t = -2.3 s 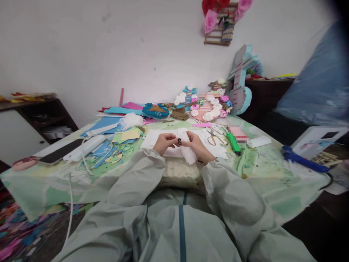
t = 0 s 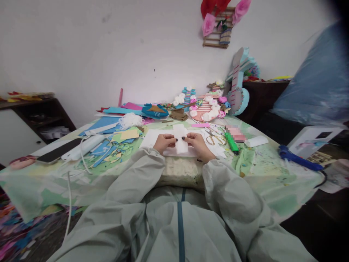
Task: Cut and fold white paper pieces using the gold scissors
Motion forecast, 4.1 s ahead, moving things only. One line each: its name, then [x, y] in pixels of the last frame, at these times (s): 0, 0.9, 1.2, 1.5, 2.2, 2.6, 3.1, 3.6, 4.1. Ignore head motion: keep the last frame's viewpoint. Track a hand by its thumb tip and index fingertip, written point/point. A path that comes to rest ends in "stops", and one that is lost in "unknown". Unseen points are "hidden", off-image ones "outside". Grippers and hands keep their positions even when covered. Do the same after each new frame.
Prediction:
small folded white paper: [181, 140] [181, 141] [180, 147] stops
left hand: [179, 140]/[176, 139] [179, 141]/[177, 140] [181, 142]/[180, 137] [179, 140]/[177, 136] [179, 138]/[177, 133] [177, 136]/[173, 132] [176, 134]/[172, 130] [174, 133]/[171, 134] [174, 134]/[169, 134]
right hand: [183, 138]/[186, 140] [181, 142]/[184, 142] [180, 142]/[184, 142] [179, 143]/[181, 146] stops

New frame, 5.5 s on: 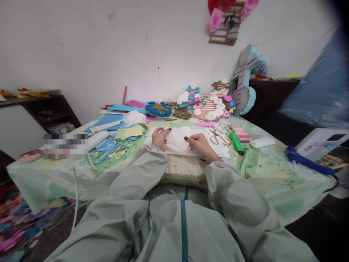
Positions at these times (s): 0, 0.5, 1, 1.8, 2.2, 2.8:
small folded white paper: [177, 140] [182, 145] [182, 146] [182, 146] [184, 148] [179, 144]
left hand: [172, 129]/[163, 129] [180, 133]/[172, 129] [181, 135]/[175, 127] [176, 133]/[173, 128] [181, 134]/[178, 131] [177, 134]/[171, 130]

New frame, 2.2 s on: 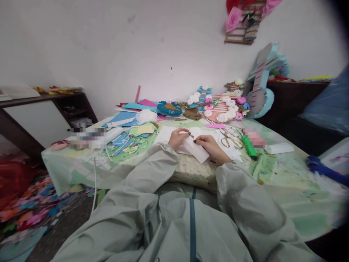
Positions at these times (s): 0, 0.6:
small folded white paper: [195, 148] [189, 143]
left hand: [193, 134]/[189, 131] [188, 134]/[182, 130]

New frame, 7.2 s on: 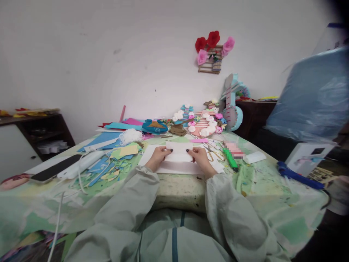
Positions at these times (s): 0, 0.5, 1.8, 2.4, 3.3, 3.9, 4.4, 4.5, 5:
small folded white paper: [179, 153] [180, 152] [179, 154] [182, 156] [185, 158] [185, 161] [182, 154] stops
left hand: [174, 151]/[174, 148] [170, 150]/[172, 145] [172, 153]/[169, 148] [178, 156]/[178, 150] [183, 157]/[180, 160] [182, 157]/[180, 161] [179, 153]/[177, 157] [179, 154]/[177, 157] [181, 155]/[180, 156]
right hand: [187, 151]/[190, 155] [193, 151]/[191, 149] [194, 153]/[191, 152] [184, 155]/[186, 154] [182, 156]/[182, 155] [182, 154]/[181, 154] [185, 151]/[187, 154] stops

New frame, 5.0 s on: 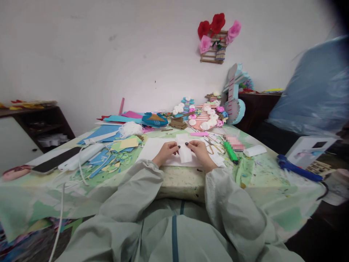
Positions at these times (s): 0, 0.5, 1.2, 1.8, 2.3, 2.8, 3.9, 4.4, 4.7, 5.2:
small folded white paper: [184, 148] [181, 158] [176, 152] [178, 153] [179, 156] [178, 152] [181, 149] [183, 154] stops
left hand: [182, 148]/[181, 149] [181, 150]/[179, 143] [174, 142]/[170, 136] [175, 143]/[171, 138] [178, 147]/[175, 141] [168, 138]/[166, 137] [178, 144]/[174, 143] [182, 148]/[178, 146] stops
right hand: [186, 144]/[187, 146] [180, 152]/[181, 154] [182, 151]/[183, 153] [185, 144]/[183, 147] [181, 150]/[181, 153] [183, 147]/[184, 149] [184, 147]/[186, 148] [184, 147]/[183, 146] [185, 146]/[185, 146] [187, 143]/[189, 145]

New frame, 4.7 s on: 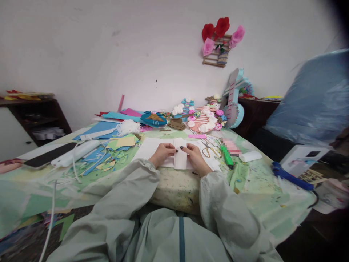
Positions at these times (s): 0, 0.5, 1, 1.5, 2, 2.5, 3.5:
small folded white paper: [181, 155] [182, 155] [181, 154] [178, 152] [176, 149] [175, 154] [173, 150]
left hand: [179, 151]/[175, 150] [179, 152]/[175, 151] [179, 151]/[173, 148] [176, 148]/[171, 146] [173, 146]/[168, 144] [175, 145]/[169, 138] [167, 143]/[165, 140]
right hand: [182, 148]/[182, 148] [184, 146]/[186, 148] [184, 144]/[184, 144] [180, 147]/[180, 144] [179, 149]/[181, 151] [178, 152]/[177, 154] [182, 150]/[181, 152]

